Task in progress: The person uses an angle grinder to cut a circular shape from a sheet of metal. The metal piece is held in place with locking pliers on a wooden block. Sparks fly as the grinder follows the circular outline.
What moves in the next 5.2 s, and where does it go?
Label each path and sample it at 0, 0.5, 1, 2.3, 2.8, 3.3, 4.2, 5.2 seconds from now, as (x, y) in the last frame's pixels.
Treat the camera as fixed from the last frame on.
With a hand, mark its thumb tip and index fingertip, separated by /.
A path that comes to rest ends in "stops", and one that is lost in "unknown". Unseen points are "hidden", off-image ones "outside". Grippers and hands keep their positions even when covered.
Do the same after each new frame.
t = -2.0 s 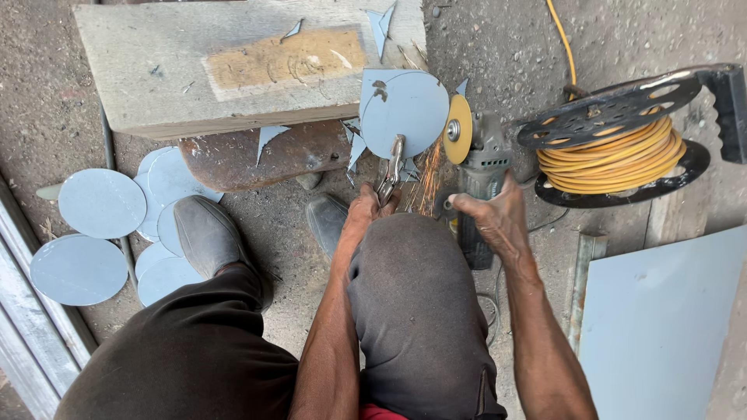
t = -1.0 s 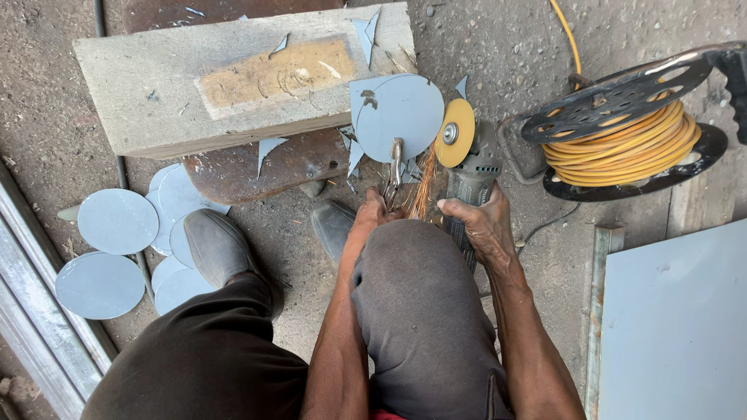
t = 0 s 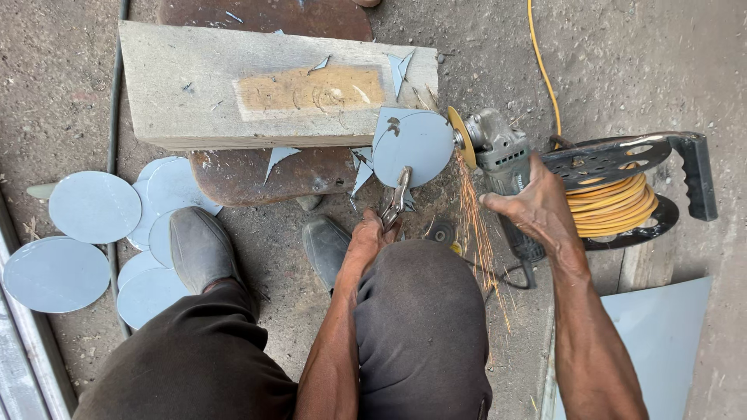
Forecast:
angle grinder with yellow disc: (507, 173) (514, 170) (500, 188) (451, 213) (460, 209) (469, 210) (472, 209) (498, 185)
locking pliers: (397, 199) (396, 199) (393, 199) (406, 194) stops
left hand: (392, 180)/(407, 199) (407, 203)/(388, 199) (408, 202)/(389, 198) (451, 230)/(405, 204) (447, 229)/(408, 201) (448, 223)/(410, 200) (448, 230)/(408, 200) (435, 204)/(403, 199)
right hand: (487, 202)/(513, 156) (500, 198)/(528, 157) (477, 215)/(504, 168) (428, 238)/(437, 221) (438, 235)/(450, 215) (445, 234)/(460, 211) (445, 234)/(459, 208) (475, 207)/(502, 175)

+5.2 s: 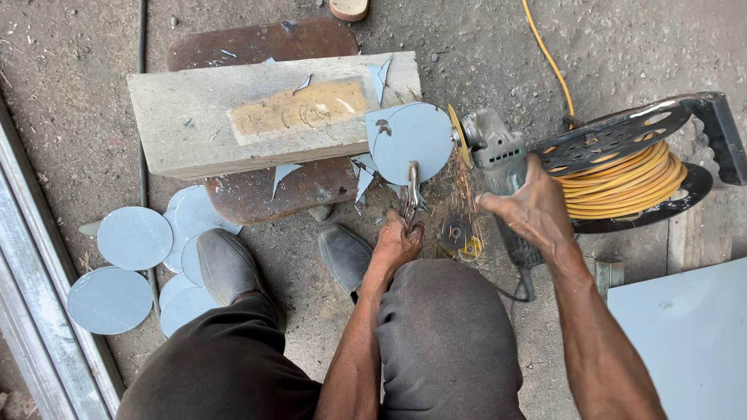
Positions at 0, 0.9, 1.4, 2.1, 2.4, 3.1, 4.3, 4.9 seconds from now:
angle grinder with yellow disc: (504, 175) (506, 222) (485, 192) (482, 193) (482, 186) (483, 183) stops
locking pliers: (412, 195) (347, 192) (312, 181) (319, 184) stops
blue-grey sheet metal disc with pointed corner: (411, 142) (392, 144) (373, 146) (381, 151) stops
left hand: (438, 202)/(407, 200) (337, 203)/(318, 209) (302, 197)/(273, 197) (298, 200)/(276, 197) (295, 202)/(276, 197) (294, 201)/(275, 199) (300, 203)/(281, 199) (303, 201)/(281, 201)
right hand: (482, 200)/(509, 165) (484, 243)/(491, 218) (462, 215)/(473, 182) (461, 213)/(475, 191) (460, 206)/(476, 175) (460, 204)/(480, 177) (461, 199)/(478, 160) (461, 201)/(480, 161)

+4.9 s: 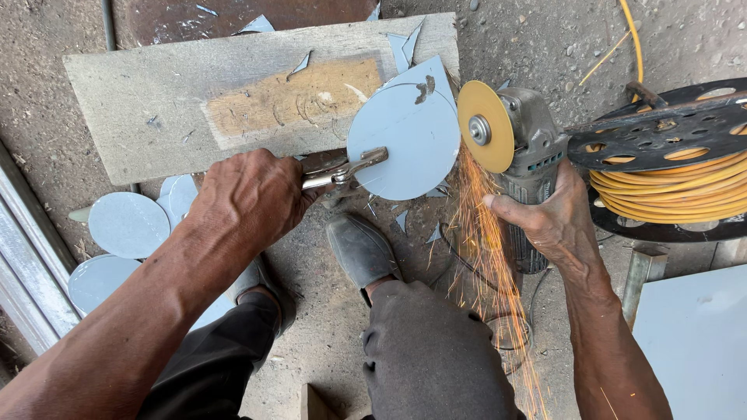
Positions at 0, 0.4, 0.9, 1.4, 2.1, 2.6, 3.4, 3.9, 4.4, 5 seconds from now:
angle grinder with yellow disc: (525, 175) (527, 175) (526, 189) (524, 198) (528, 194) (529, 191) (528, 202) (526, 200) (523, 204) (525, 198)
right hand: (492, 203)/(519, 151) (492, 204)/(518, 163) (484, 216)/(515, 163) (487, 224)/(522, 171) (493, 223)/(520, 173) (496, 220)/(523, 173) (494, 229)/(523, 184) (492, 227)/(524, 182) stops

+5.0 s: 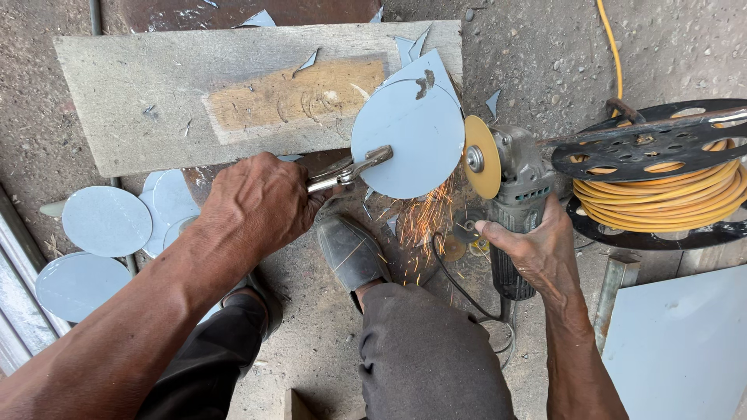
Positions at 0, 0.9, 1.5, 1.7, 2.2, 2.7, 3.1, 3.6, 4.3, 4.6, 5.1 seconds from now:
angle grinder with yellow disc: (516, 204) (508, 210) (502, 220) (515, 223) (525, 196) (526, 193) (526, 191) (525, 191) (531, 190) stops
left hand: (312, 192)/(283, 202) (309, 196)/(284, 202) (317, 196)/(281, 205) (298, 191)/(269, 191) (296, 192)/(274, 191) (293, 192)/(272, 192) (299, 199)/(269, 200) (308, 197)/(271, 198) (308, 196)/(275, 194) (304, 194)/(272, 194) (320, 199)/(277, 180)
right hand: (482, 228)/(512, 188) (475, 234)/(501, 195) (468, 239)/(498, 200) (485, 247)/(502, 207) (496, 223)/(518, 169) (496, 220)/(519, 167) (495, 217)/(510, 176) (495, 216)/(516, 173) (498, 214)/(518, 168) (501, 212)/(513, 165) (503, 214)/(515, 161)

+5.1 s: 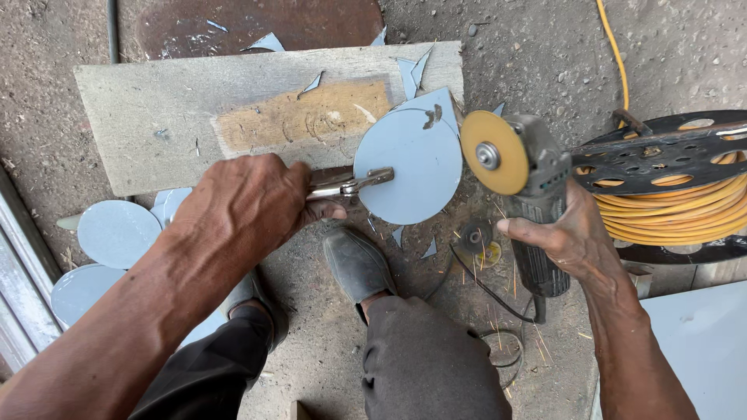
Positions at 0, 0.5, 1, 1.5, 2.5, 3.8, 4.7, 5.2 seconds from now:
left hand: (325, 213)/(283, 195) (297, 192)/(271, 189) (292, 194)/(268, 192) (284, 191)/(271, 182) (296, 191)/(264, 185) (315, 192)/(271, 190) (323, 189)/(266, 193) (300, 181)/(266, 188)
right hand: (508, 227)/(519, 175) (503, 232)/(516, 191) (503, 233)/(512, 179) (505, 235)/(517, 175) (504, 230)/(512, 190) (497, 227)/(518, 170) (507, 233)/(521, 184) (508, 228)/(520, 175)

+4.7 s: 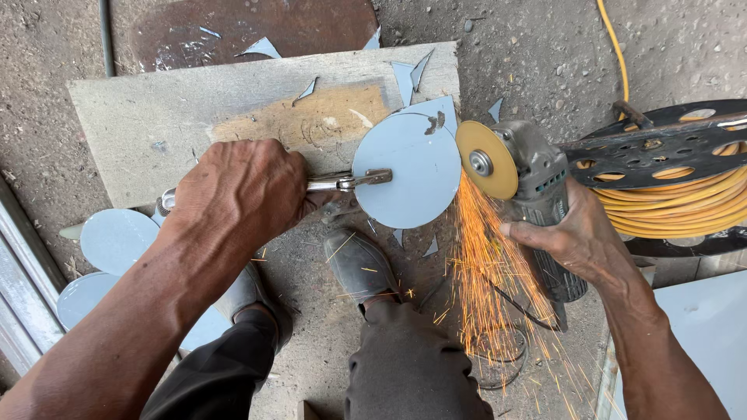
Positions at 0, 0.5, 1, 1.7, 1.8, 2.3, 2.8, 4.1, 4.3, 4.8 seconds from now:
angle grinder with yellow disc: (536, 204) (539, 196) (539, 193) (536, 199) (537, 193) (544, 203) (544, 218) (519, 236) (517, 241) (512, 238)
locking pliers: (334, 182) (334, 183) (333, 183) (335, 182) (336, 181) (338, 179) (308, 167) (313, 193) stops
blue-grey sheet metal disc with pointed corner: (407, 166) (408, 166) (407, 166) (409, 167) (409, 167) (409, 166) (401, 164) (394, 192) stops
left hand: (322, 193)/(266, 199) (300, 186)/(266, 194) (317, 191)/(265, 197) (298, 176)/(268, 188) (314, 188)/(268, 197) (293, 176)/(262, 181) (256, 151)/(242, 152) (259, 168)/(237, 190) (267, 164)/(241, 191) (279, 162)/(250, 188)
right hand: (508, 232)/(521, 182) (508, 227)/(520, 172) (510, 224)/(526, 170) (511, 229)/(522, 175) (509, 222)/(524, 171) (519, 232)/(530, 178) (516, 243)/(526, 191) (488, 260)/(503, 220) stops

